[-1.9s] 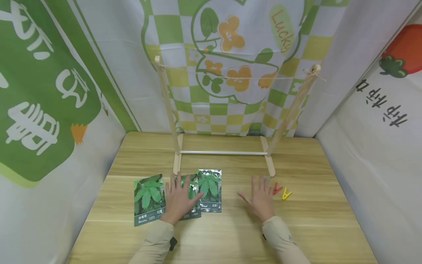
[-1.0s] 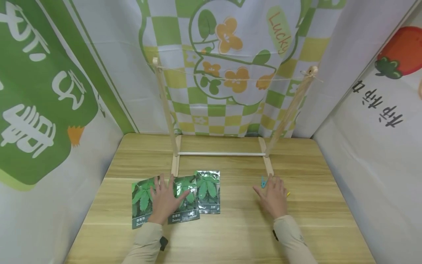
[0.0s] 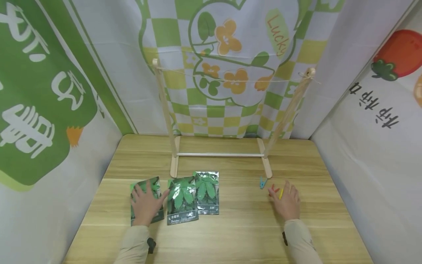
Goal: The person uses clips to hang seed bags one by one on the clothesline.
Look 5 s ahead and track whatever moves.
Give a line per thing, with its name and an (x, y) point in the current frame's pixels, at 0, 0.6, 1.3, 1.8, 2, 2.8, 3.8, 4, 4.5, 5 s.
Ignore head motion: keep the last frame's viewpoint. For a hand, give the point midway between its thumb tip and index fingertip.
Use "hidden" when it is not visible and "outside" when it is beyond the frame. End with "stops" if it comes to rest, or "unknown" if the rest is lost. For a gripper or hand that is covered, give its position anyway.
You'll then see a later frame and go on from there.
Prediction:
green seed bag: (146, 201) (147, 200) (148, 201) (148, 201) (149, 202) (151, 204) (147, 201) (146, 197) (143, 185) (141, 176)
yellow clip: (282, 193) (282, 193) (282, 193) (284, 193) (285, 192) (284, 192) (288, 189) (289, 188) (290, 179) (289, 172)
left hand: (154, 184) (142, 188) (141, 190) (141, 191) (139, 190) (133, 190) (129, 188) (128, 184) (125, 173) (122, 163)

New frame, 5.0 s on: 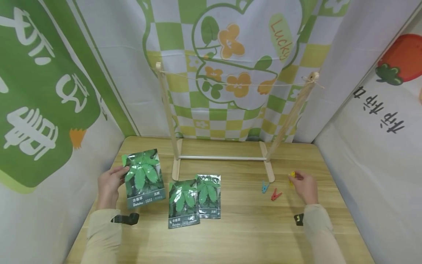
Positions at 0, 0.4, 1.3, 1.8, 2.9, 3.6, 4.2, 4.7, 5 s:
green seed bag: (143, 179) (145, 170) (150, 155) (154, 147) (173, 127) (183, 121) (187, 117) (188, 115) (189, 113)
yellow clip: (292, 176) (294, 168) (290, 149) (286, 140) (271, 114) (254, 97) (226, 79) (199, 70) (191, 75)
left hand: (124, 166) (124, 157) (130, 141) (133, 133) (152, 113) (162, 106) (166, 103) (168, 101) (168, 100)
right hand: (284, 173) (286, 164) (282, 146) (279, 137) (265, 113) (249, 94) (222, 76) (195, 67) (186, 71)

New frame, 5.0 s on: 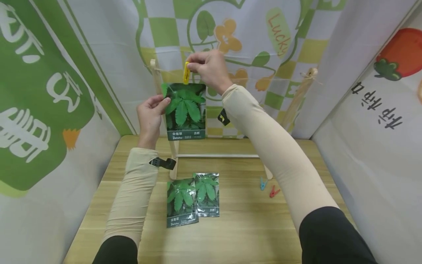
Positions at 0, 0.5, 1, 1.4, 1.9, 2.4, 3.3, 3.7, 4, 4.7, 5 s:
yellow clip: (187, 73) (186, 79) (187, 80) (186, 78) (186, 81) stops
left hand: (164, 98) (166, 97) (168, 97) (168, 98) (168, 99) (169, 101) (163, 91) (161, 94) (161, 98) (162, 110) (163, 115)
right hand: (182, 68) (180, 73) (181, 73) (181, 72) (180, 75) (181, 76) (191, 67) (202, 73) (209, 79) (231, 96) (238, 102)

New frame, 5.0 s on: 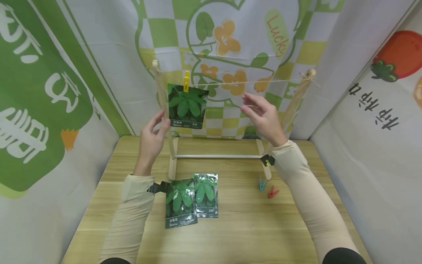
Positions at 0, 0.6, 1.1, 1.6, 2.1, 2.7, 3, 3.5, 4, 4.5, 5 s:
left hand: (162, 116) (164, 126) (165, 134) (165, 141) (164, 147) (168, 160) (169, 165) (171, 173) (171, 179) (173, 186) (169, 188)
right hand: (237, 102) (246, 114) (251, 126) (256, 135) (259, 142) (262, 154) (264, 159) (264, 172) (267, 184) (264, 192) (265, 192)

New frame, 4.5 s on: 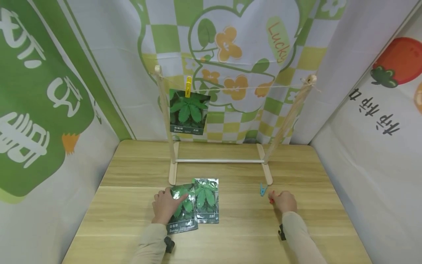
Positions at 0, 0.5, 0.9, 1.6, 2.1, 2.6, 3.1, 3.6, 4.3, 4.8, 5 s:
green seed bag: (181, 208) (181, 208) (178, 209) (178, 210) (178, 210) (176, 209) (176, 209) (176, 206) (177, 199) (177, 196) (177, 195)
red clip: (272, 199) (273, 194) hidden hidden hidden hidden (276, 194) (276, 193) (276, 188) (277, 184) (277, 183)
left hand: (173, 190) (170, 193) (166, 193) (169, 193) (165, 190) (163, 188) (163, 189) (161, 188) (161, 181) (162, 178) (162, 177)
right hand: (265, 197) (266, 197) (268, 197) (265, 197) (263, 197) (263, 195) (264, 195) (265, 192) (265, 186) (265, 183) (265, 181)

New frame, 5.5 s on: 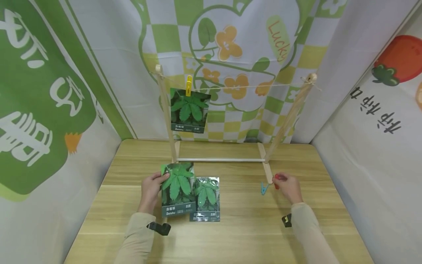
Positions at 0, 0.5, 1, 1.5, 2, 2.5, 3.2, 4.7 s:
green seed bag: (179, 189) (179, 185) (178, 180) (180, 174) (183, 168) (187, 162) (194, 153) (209, 134)
red clip: (278, 178) (280, 174) (281, 169) (283, 162) (284, 157) (284, 152) (283, 142) (273, 107)
left hand: (163, 171) (164, 168) (162, 164) (163, 159) (166, 153) (171, 146) (174, 138) (191, 119)
right hand: (267, 175) (269, 171) (271, 165) (273, 160) (274, 155) (275, 149) (274, 140) (265, 106)

